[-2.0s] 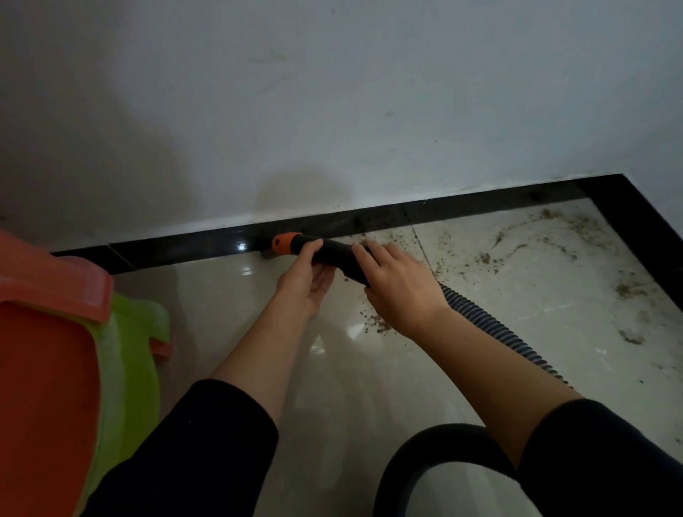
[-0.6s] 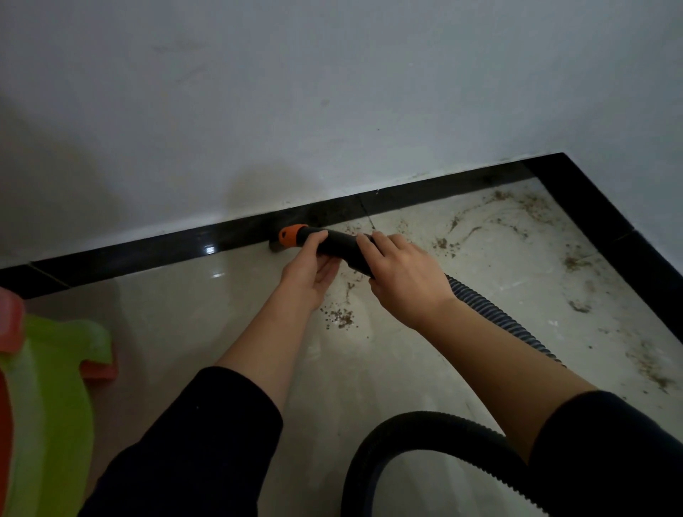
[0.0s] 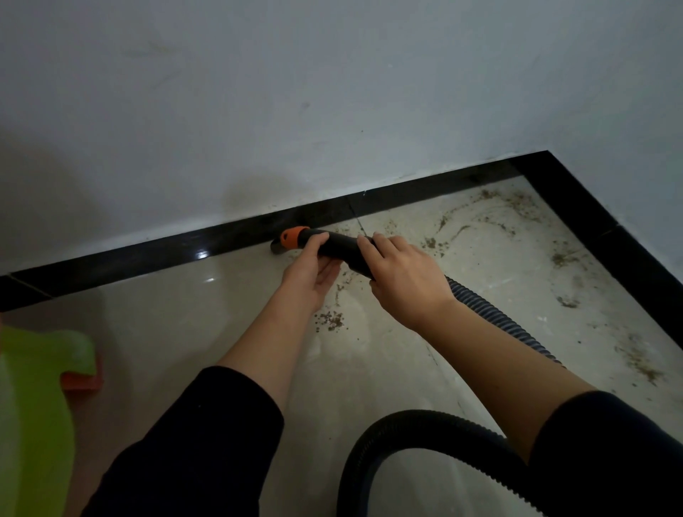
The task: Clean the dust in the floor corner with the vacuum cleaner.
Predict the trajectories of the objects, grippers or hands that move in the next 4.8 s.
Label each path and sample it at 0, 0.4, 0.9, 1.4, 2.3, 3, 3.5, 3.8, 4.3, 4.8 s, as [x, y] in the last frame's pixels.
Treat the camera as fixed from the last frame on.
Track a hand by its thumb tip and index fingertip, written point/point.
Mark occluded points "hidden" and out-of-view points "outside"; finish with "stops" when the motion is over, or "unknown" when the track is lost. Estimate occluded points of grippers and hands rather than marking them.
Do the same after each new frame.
black vacuum hose with orange-collared nozzle: [343, 247] [353, 243] [369, 238] [381, 238] [404, 235] [387, 236] [380, 232] [377, 236] [367, 242] [366, 240]
left hand: [331, 236]/[330, 247] [341, 231]/[339, 242] [358, 226]/[355, 236] [371, 227]/[370, 238] [396, 224]/[391, 234] [378, 224]/[376, 235] [370, 221]/[366, 231] [366, 224]/[361, 234] [356, 230]/[352, 240] [356, 229]/[351, 238]
right hand: [374, 278]/[362, 231] [383, 272]/[372, 227] [398, 269]/[389, 224] [414, 272]/[406, 230] [429, 264]/[423, 220] [411, 260]/[405, 218] [405, 256]/[397, 215] [403, 259]/[394, 219] [392, 265]/[384, 222] [390, 266]/[383, 222]

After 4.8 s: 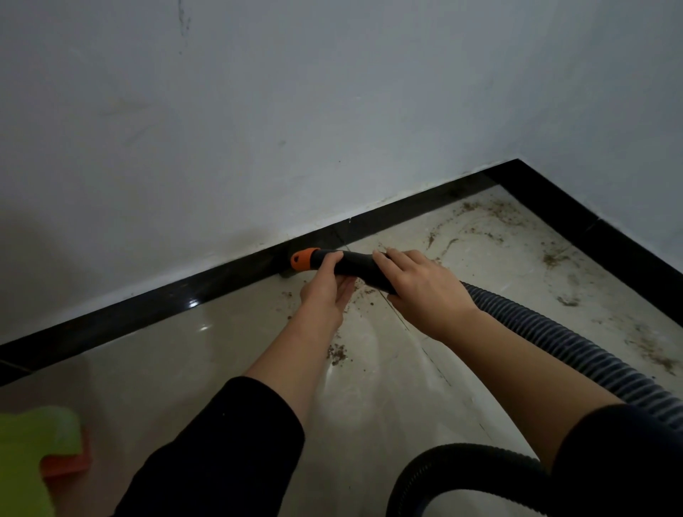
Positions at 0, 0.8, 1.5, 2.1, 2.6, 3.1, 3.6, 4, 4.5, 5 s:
black vacuum hose with orange-collared nozzle: [359, 265] [379, 274] [393, 273] [406, 275] [405, 277] [403, 281] [398, 285] [375, 284] [361, 282] [357, 286]
left hand: [347, 255]/[343, 266] [367, 265]/[362, 275] [381, 265]/[378, 276] [394, 266]/[390, 277] [394, 270]/[388, 282] [390, 270]/[384, 283] [384, 275]/[380, 286] [360, 272]/[357, 284] [348, 274]/[346, 286] [343, 278]/[344, 288]
right hand: [387, 288]/[373, 245] [409, 293]/[394, 251] [423, 294]/[407, 251] [437, 296]/[419, 252] [437, 298]/[418, 260] [437, 302]/[417, 262] [430, 304]/[410, 266] [406, 302]/[387, 264] [390, 302]/[373, 262] [387, 302]/[368, 264]

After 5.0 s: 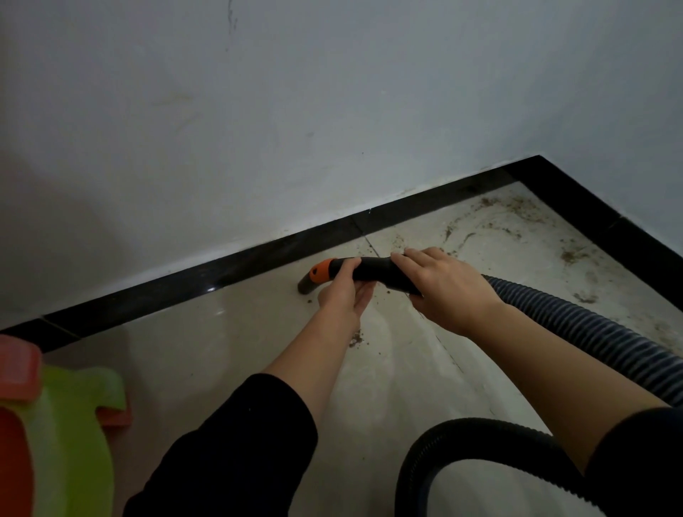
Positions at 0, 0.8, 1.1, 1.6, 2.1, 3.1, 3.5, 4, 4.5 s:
black vacuum hose with orange-collared nozzle: [377, 270] [394, 276] [406, 278] [434, 281] [456, 285] [457, 295] [446, 293] [442, 294] [435, 295]
left hand: [364, 262]/[364, 273] [381, 268]/[380, 280] [392, 270]/[392, 281] [421, 273]/[417, 284] [443, 275]/[437, 287] [442, 286]/[436, 296] [429, 284]/[426, 295] [426, 284]/[421, 296] [419, 286]/[415, 297]
right hand: [405, 285]/[388, 249] [425, 293]/[404, 255] [438, 294]/[416, 256] [468, 300]/[447, 263] [493, 306]/[472, 268] [497, 317]/[473, 278] [485, 312]/[462, 275] [479, 313]/[457, 273] [474, 315]/[450, 277]

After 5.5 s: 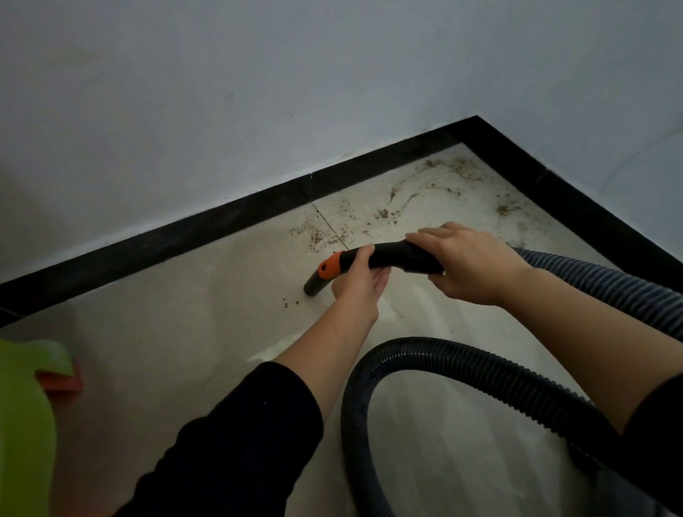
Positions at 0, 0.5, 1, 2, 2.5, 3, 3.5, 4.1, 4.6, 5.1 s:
black vacuum hose with orange-collared nozzle: [392, 254] [380, 257] [365, 261] [410, 259] [420, 242] [422, 229] [418, 232] [408, 226] stops
left hand: [380, 249]/[379, 261] [367, 251]/[366, 263] [352, 256]/[351, 268] [398, 254]/[397, 267] [407, 235]/[405, 248] [409, 221]/[405, 233] [406, 224]/[403, 235] [397, 220]/[394, 229] stops
right hand: [426, 267]/[403, 239] [415, 270]/[393, 243] [399, 274]/[377, 247] [448, 271]/[424, 249] [448, 257]/[431, 236] [447, 245]/[433, 215] [442, 249]/[430, 215] [433, 243]/[420, 207] [431, 238]/[419, 200] [427, 240]/[415, 203]

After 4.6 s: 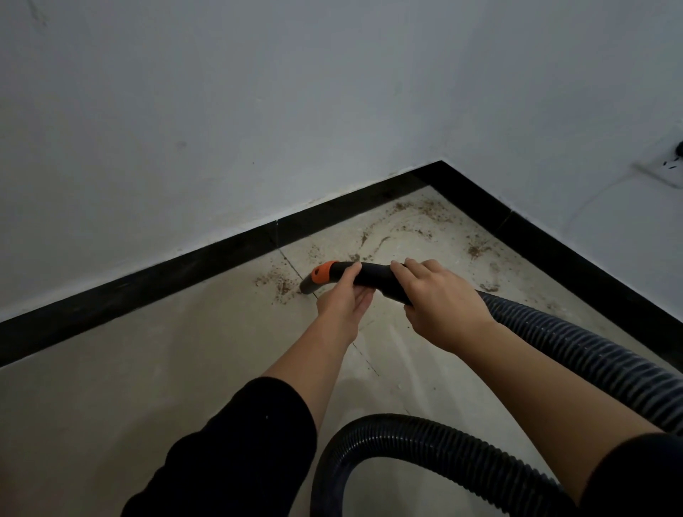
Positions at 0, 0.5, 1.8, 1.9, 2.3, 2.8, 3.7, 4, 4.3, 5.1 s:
black vacuum hose with orange-collared nozzle: [376, 276] [373, 278] [345, 279] [349, 278] [357, 271] [352, 266] [336, 272] [332, 276] [328, 279] [322, 276]
left hand: [365, 266]/[364, 277] [362, 269]/[362, 280] [334, 272]/[336, 283] [338, 270]/[340, 281] [346, 263]/[347, 274] [342, 258]/[342, 269] [325, 263]/[323, 275] [322, 267]/[319, 279] [316, 270]/[316, 283] [312, 266]/[309, 278]
right hand: [403, 294]/[388, 253] [400, 296]/[385, 256] [374, 297]/[357, 261] [377, 294]/[360, 258] [383, 289]/[367, 248] [379, 285]/[364, 246] [363, 291]/[347, 253] [360, 291]/[342, 254] [357, 298]/[337, 260] [351, 294]/[333, 258]

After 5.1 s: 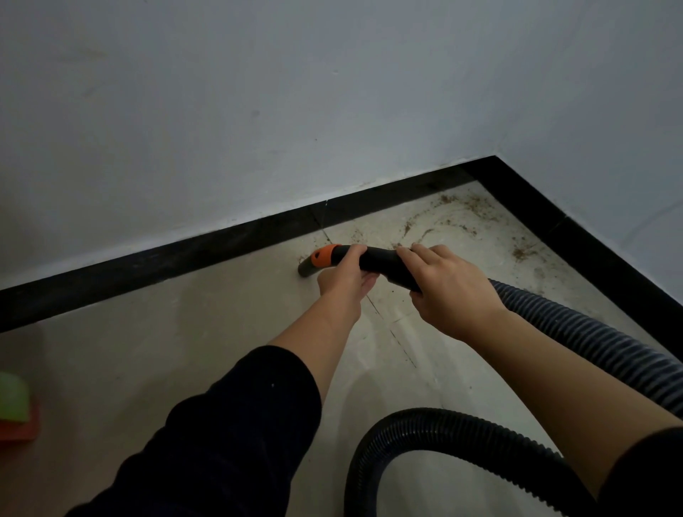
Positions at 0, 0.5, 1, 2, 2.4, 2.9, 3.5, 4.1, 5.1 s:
black vacuum hose with orange-collared nozzle: [381, 261] [378, 255] [385, 252] [405, 249] [402, 244] [389, 241] [374, 243] [355, 246] [371, 237]
left hand: [371, 250]/[365, 263] [366, 245]/[361, 257] [373, 242]/[368, 254] [394, 238]/[388, 249] [391, 235]/[385, 245] [379, 232]/[375, 241] [363, 233]/[357, 245] [342, 235]/[335, 248] [360, 224]/[352, 235]
right hand: [412, 284]/[397, 244] [404, 278]/[392, 238] [412, 275]/[399, 237] [433, 272]/[421, 235] [431, 269]/[419, 233] [416, 266]/[405, 226] [401, 268]/[389, 229] [381, 271]/[370, 230] [403, 275]/[395, 234]

